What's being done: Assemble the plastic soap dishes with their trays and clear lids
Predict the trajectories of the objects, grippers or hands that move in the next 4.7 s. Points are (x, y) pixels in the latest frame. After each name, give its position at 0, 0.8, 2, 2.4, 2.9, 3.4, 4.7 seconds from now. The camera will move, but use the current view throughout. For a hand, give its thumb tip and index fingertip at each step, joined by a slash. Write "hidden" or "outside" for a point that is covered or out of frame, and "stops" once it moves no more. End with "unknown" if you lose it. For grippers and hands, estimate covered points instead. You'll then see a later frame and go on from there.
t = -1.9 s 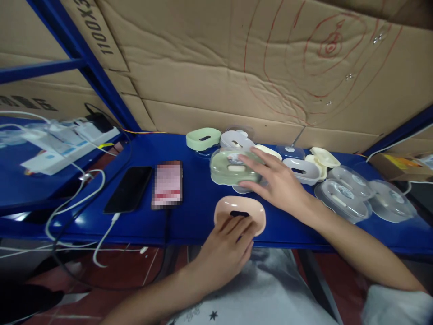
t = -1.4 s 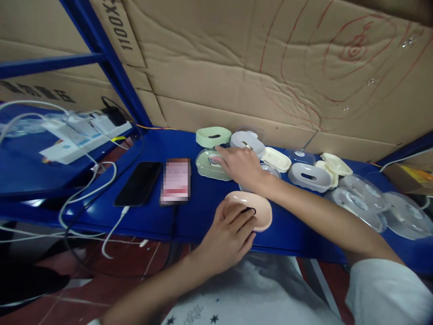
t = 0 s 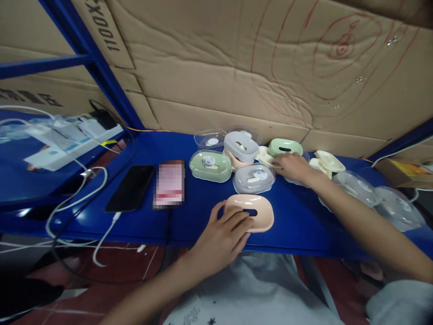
peach slotted soap dish: (250, 213) (252, 210) (264, 217) (263, 217) hidden hidden (265, 223)
cream drip tray: (269, 159) (268, 224) hidden hidden hidden hidden hidden
green slotted soap dish: (286, 148) (286, 148) (281, 150) (292, 181) (266, 214) (265, 215) (286, 196)
left hand: (249, 232)/(256, 225) (251, 230)/(259, 220) (251, 234)/(258, 226) (251, 235)/(257, 215) (251, 234)/(256, 212) (250, 233)/(253, 218) (250, 239)/(254, 205)
right hand: (273, 166)/(275, 165) (286, 244)/(280, 234) (279, 155)/(279, 153) (303, 200)/(299, 190) (269, 237)/(262, 222) (267, 237)/(258, 225) (295, 211)/(293, 199)

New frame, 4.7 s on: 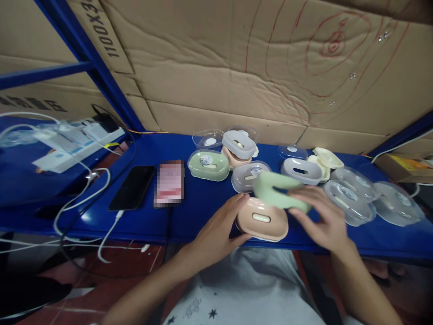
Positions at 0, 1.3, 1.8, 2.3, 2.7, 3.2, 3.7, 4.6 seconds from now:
peach slotted soap dish: (262, 218) (259, 218) (262, 219) (259, 218) (289, 192) (291, 184) stops
green slotted soap dish: (281, 191) (287, 147) stops
clear lid with sticker: (293, 153) (278, 163) (263, 213) (259, 214) (290, 189) (291, 182) stops
grey slotted soap dish: (302, 171) (302, 171) (302, 171) (302, 171) (302, 171) (306, 162) (256, 218) (238, 201)
cream drip tray: (320, 168) (320, 168) (320, 168) (320, 168) (320, 168) (320, 168) (320, 168) (269, 203)
left hand: (248, 234)/(251, 201) (247, 236)/(253, 211) (251, 237)/(247, 197) (247, 233)/(249, 199) (243, 236)/(254, 215) (244, 216)/(258, 201) (238, 239)/(248, 230) (220, 228)/(223, 215)
right hand: (291, 206)/(287, 194) (294, 160)/(287, 154) (275, 241)/(266, 220) (269, 242)/(260, 221) (295, 208)/(288, 191) (313, 169)/(308, 164) (278, 217)/(266, 209) (285, 230)/(275, 224)

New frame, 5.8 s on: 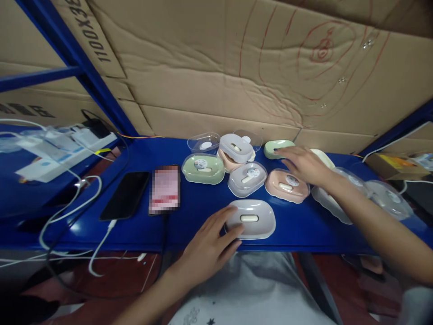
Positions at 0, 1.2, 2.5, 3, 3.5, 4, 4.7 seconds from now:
grey slotted soap dish: (250, 218) (249, 219) (252, 216) (251, 215) (251, 216) (250, 216) (279, 193)
clear lid with sticker: (247, 141) (249, 213) (252, 212) (250, 211) (251, 211) (250, 212) (279, 190)
grey slotted soap dish: (236, 147) (236, 147) (234, 148) (258, 149) (262, 152) stops
peach slotted soap dish: (234, 160) (234, 160) (234, 160) (234, 160) (232, 151) (231, 149) (262, 145)
cream drip tray: hidden hidden hidden hidden (226, 156) (225, 154) (254, 154)
left hand: (237, 240)/(245, 229) (234, 237)/(233, 216) (233, 234)/(244, 216) (234, 236)/(244, 216) (233, 237)/(243, 216) (232, 237)/(236, 227) (255, 255)/(254, 215)
right hand: (281, 163)/(272, 154) (266, 234)/(256, 214) (239, 159)/(238, 151) (261, 155)/(258, 150) (234, 156)/(235, 156) (231, 163)/(232, 152) (266, 168)/(265, 152)

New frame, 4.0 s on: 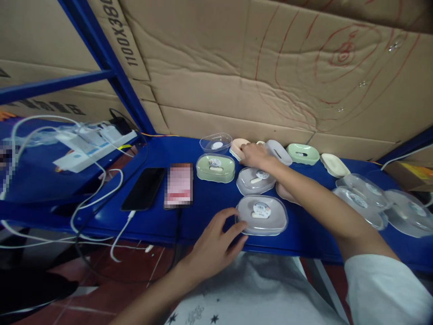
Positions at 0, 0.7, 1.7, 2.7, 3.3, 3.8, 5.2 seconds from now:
grey slotted soap dish: (261, 217) (293, 197) stops
clear lid with sticker: (261, 212) (293, 192) stops
peach slotted soap dish: (243, 150) (277, 146) (255, 204) (248, 217) (249, 217) (248, 219) (252, 217)
cream drip tray: (236, 154) (266, 155) (246, 224) hidden hidden hidden hidden
clear lid with sticker: (216, 143) (216, 143) (216, 143) (216, 143) (214, 144) (248, 214) (253, 214)
left hand: (242, 236)/(246, 226) (264, 256)/(264, 216) (237, 232)/(238, 210) (241, 238)/(241, 230) (241, 242)/(248, 222) (238, 239)/(248, 237) (243, 236)/(252, 220)
right hand: (242, 163)/(242, 152) (279, 170)/(278, 154) (270, 225)/(262, 209) (268, 239)/(256, 229) (228, 150)/(219, 145) (266, 184)/(250, 186) (267, 236)/(256, 219)

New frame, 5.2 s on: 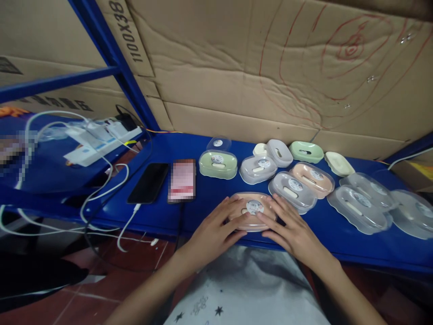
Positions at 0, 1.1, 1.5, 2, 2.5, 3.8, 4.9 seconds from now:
grey slotted soap dish: (279, 153) (279, 153) (279, 153) (285, 157) (278, 152) (266, 181) (263, 206)
peach slotted soap dish: (253, 213) (236, 143) stops
clear lid with sticker: (254, 209) (236, 140) stops
clear lid with sticker: (219, 144) (211, 146) (223, 170) (242, 210) (244, 215) (229, 196) (219, 195)
cream drip tray: (260, 151) (260, 151) (260, 151) (263, 152) (259, 149) (255, 210) hidden
left hand: (244, 230)/(253, 215) (233, 145)/(222, 140) unknown
right hand: (268, 232)/(257, 215) (237, 148)/(240, 133) (254, 150)/(262, 140) (262, 149)/(262, 144) (259, 140)/(260, 139) (270, 194)/(261, 183) (267, 231)/(254, 217)

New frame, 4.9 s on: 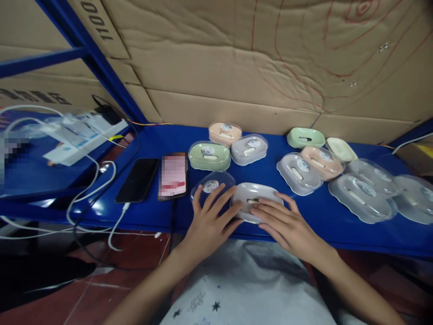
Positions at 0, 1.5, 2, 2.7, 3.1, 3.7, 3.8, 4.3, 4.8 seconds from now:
green slotted soap dish: (306, 138) (306, 138) (306, 138) (306, 138) (306, 138) (306, 129) (287, 151) (249, 196) (238, 184)
grey slotted soap dish: (257, 201) (263, 206) (260, 204) (280, 135) (270, 140) stops
clear lid with sticker: (212, 190) (261, 199) (259, 199) (279, 130) (270, 137) stops
left hand: (239, 216)/(243, 204) (244, 219)/(252, 197) (242, 216)/(246, 191) (242, 220)/(248, 199) (243, 222)/(249, 206) (243, 224)/(250, 206) (243, 221)/(246, 193) (242, 215)/(242, 206) (221, 206)/(225, 194)
right hand: (264, 225)/(249, 211) (272, 222)/(269, 194) (272, 222)/(269, 194) (279, 142)/(280, 123) (297, 142)/(299, 135) (301, 132)/(304, 129) (285, 165)/(281, 159) (320, 139)/(315, 143) unknown

